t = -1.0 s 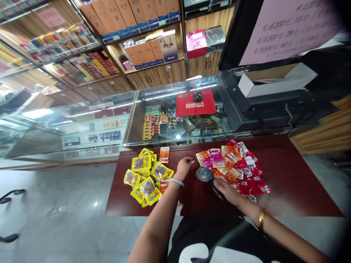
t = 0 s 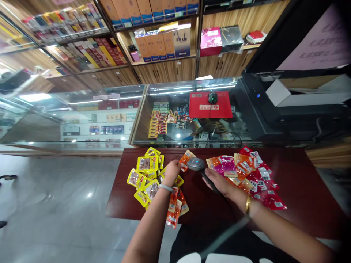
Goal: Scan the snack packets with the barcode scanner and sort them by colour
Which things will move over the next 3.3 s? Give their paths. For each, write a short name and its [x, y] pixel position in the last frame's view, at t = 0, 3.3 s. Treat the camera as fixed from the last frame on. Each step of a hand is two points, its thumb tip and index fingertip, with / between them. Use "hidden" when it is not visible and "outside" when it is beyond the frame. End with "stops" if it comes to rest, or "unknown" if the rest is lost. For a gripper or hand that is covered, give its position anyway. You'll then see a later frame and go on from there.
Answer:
grey barcode scanner: [196, 165] [227, 198]
left hand: [182, 165]/[180, 166] [215, 175]/[212, 178]
right hand: [205, 170]/[206, 179] [241, 209]/[229, 206]

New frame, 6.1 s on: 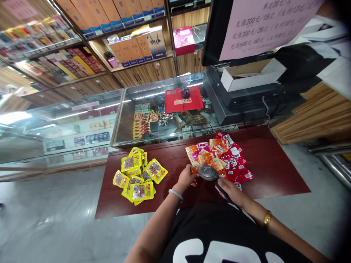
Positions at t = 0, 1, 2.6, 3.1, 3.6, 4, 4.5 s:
grey barcode scanner: [208, 174] hidden [174, 172] [184, 163] [174, 173] [171, 178] [179, 176]
yellow snack packet: [156, 171] [156, 171] [156, 170] [168, 163] [175, 160] stops
yellow snack packet: [142, 191] [142, 191] [142, 191] [142, 191] [142, 191] [148, 192] [162, 172]

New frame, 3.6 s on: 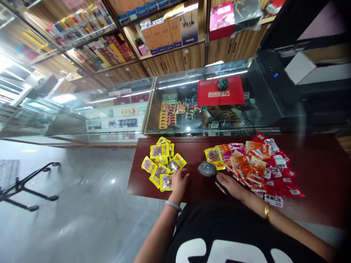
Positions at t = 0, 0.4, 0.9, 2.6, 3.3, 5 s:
grey barcode scanner: [207, 170] [204, 174] [215, 175] [206, 174] [213, 177] [214, 177]
yellow snack packet: [167, 182] [175, 181] [194, 167] [215, 164] [215, 164] hidden
yellow snack packet: [177, 164] [177, 164] [177, 164] [183, 161] [199, 160] [224, 162]
yellow snack packet: hidden hidden [170, 184] [170, 184] [170, 184] [196, 174]
left hand: [188, 174]/[187, 170] [176, 182]/[172, 177] [191, 160]/[191, 162] [182, 160]/[180, 158] [197, 153]/[195, 157] [193, 169]/[192, 167]
right hand: [215, 175]/[213, 181] [212, 180]/[209, 184] [224, 183]/[219, 186] [213, 180]/[212, 186] [222, 185]/[215, 187] [221, 186]/[214, 187]

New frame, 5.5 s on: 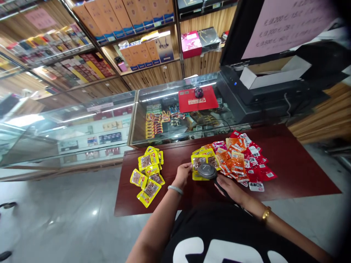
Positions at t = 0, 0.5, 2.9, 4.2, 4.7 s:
grey barcode scanner: [207, 172] hidden [181, 181] hidden hidden
yellow snack packet: [149, 192] [150, 188] [213, 159] [213, 159] hidden
yellow snack packet: [157, 178] [157, 178] [160, 179] [222, 158] [222, 158]
left hand: [196, 165]/[195, 164] [155, 189]/[149, 187] [161, 181]/[159, 183] [182, 174]/[181, 173] unknown

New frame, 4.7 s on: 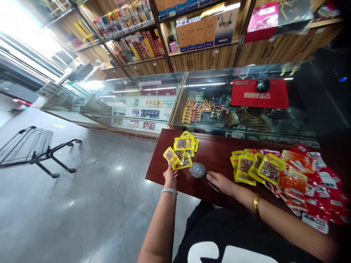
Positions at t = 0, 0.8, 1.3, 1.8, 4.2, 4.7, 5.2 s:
grey barcode scanner: hidden [205, 174] [228, 169] [248, 171] [259, 171] [217, 165] [221, 168]
yellow snack packet: [173, 161] [175, 170] [207, 165] [244, 163] hidden hidden hidden
yellow snack packet: hidden [179, 156] [179, 156] [179, 156] [179, 156] [179, 153] [197, 153]

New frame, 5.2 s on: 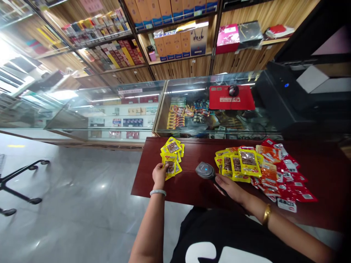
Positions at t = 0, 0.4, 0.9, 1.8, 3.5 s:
grey barcode scanner: [205, 171] [219, 173] [237, 171] [213, 173] [232, 167]
yellow snack packet: [183, 158] [201, 156] [232, 154] [239, 164] hidden
yellow snack packet: [176, 169] [176, 169] [176, 169] [175, 168] [261, 165]
right hand: [215, 177]/[212, 184] [230, 181]/[219, 179] [249, 180]/[237, 181] [224, 180]/[216, 181] [244, 175]/[232, 175]

